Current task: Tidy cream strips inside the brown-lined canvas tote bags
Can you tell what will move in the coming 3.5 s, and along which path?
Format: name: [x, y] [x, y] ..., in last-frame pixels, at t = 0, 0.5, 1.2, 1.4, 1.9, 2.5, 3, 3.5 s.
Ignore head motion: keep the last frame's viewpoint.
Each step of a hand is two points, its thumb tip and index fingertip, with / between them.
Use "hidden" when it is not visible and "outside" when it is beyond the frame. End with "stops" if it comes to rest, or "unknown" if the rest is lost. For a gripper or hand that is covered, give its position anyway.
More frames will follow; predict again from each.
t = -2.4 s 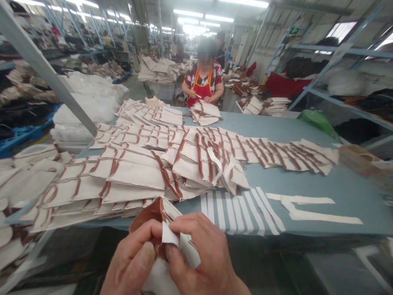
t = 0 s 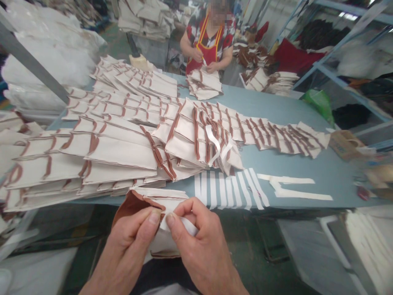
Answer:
brown-lined canvas tote bag: [157, 229] [159, 229] [161, 224] [162, 221] [152, 207] [154, 220] [156, 230] [158, 221]
cream fabric strip: [185, 225] [184, 224] [183, 218] [183, 216] [174, 223] [173, 230] [172, 236] [176, 232]
left hand: [158, 212]/[157, 245] [160, 208]/[154, 240] [163, 204]/[152, 232] [165, 211]/[165, 226] [162, 218]/[165, 230] [158, 205]/[158, 219] [170, 204]/[161, 210] [168, 190]/[166, 200]
right hand: [170, 215]/[175, 226] [168, 215]/[173, 225] [169, 211]/[174, 218] [170, 210]/[175, 216] [167, 206]/[174, 214] [174, 198]/[167, 204] [170, 228]/[172, 217] [200, 234]/[204, 221]

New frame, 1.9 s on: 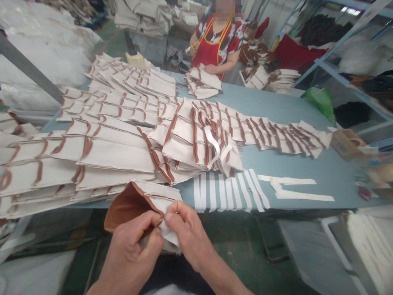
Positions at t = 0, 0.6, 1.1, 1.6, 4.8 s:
brown-lined canvas tote bag: [147, 217] [148, 234] [149, 247] [150, 240] hidden
cream fabric strip: [171, 235] [168, 245] [168, 251] [171, 252] hidden
left hand: [158, 229]/[161, 242] [153, 217]/[153, 232] [165, 218]/[156, 222] [161, 205]/[160, 213] unknown
right hand: [163, 217]/[170, 225] [169, 210]/[163, 214] [166, 242]/[169, 227] [197, 250]/[203, 234] unknown

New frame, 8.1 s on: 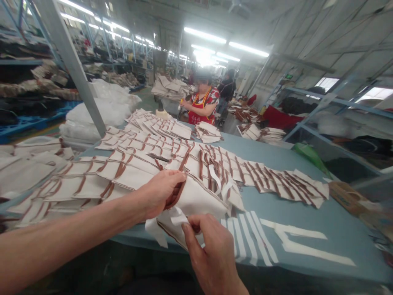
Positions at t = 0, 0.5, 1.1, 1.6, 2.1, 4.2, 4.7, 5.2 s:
brown-lined canvas tote bag: hidden [191, 202] [177, 238] [174, 237] [171, 246] hidden [180, 235] [179, 234]
cream fabric strip: [179, 219] [179, 223] [196, 259] [176, 216] [197, 251] [213, 204] [180, 187] [197, 177]
right hand: [187, 223]/[186, 235] [173, 209]/[179, 230] [189, 209]/[187, 228] [177, 203]/[176, 225] [188, 233]/[189, 257] [212, 183]/[207, 197] [177, 188]/[175, 199] [195, 178]/[195, 191]

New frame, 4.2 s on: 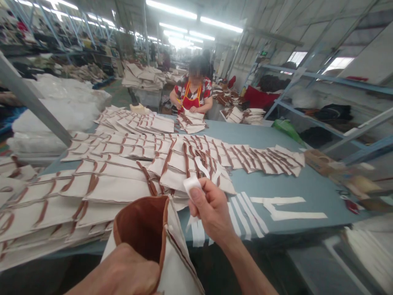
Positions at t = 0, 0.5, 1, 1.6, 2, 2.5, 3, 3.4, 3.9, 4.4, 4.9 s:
brown-lined canvas tote bag: hidden [159, 258] [157, 258] [157, 271] [150, 276] [153, 287] [149, 287] [153, 283] [153, 283] [159, 288] [162, 294]
cream fabric strip: [195, 209] [154, 199] [169, 186] [169, 189] [189, 196] [181, 228] [171, 220] [168, 221] [171, 225] [185, 210] [169, 230]
right hand: [191, 187]/[190, 200] [148, 204]/[152, 213] [163, 191]/[171, 202] [165, 197]/[174, 206] [184, 192]/[185, 203] [160, 233]/[171, 218] [160, 229]/[167, 215] [161, 232]/[163, 219] [150, 237]/[166, 222] [176, 207]/[179, 211] [159, 228]/[157, 229]

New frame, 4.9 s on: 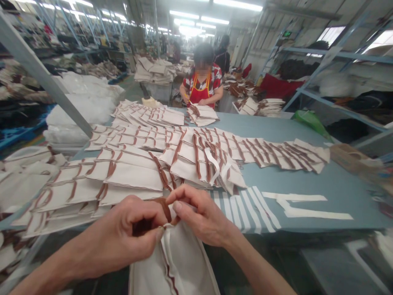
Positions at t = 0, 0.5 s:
cream fabric strip: [178, 209] [189, 216]
left hand: [162, 232]/[155, 246] [159, 224]/[164, 239]
right hand: [169, 206]/[168, 207] [164, 240]/[169, 215]

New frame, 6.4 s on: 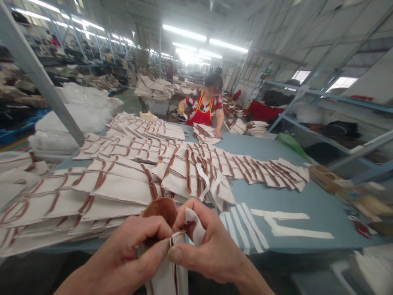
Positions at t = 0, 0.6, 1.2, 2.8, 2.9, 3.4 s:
brown-lined canvas tote bag: [165, 262] [154, 269] [152, 282] [156, 246] [155, 247] [135, 245]
cream fabric strip: [196, 227] [188, 232] [185, 238] hidden [172, 238] [178, 254]
right hand: [157, 278]/[182, 232] [147, 269]/[174, 239] [165, 255]/[169, 236] unknown

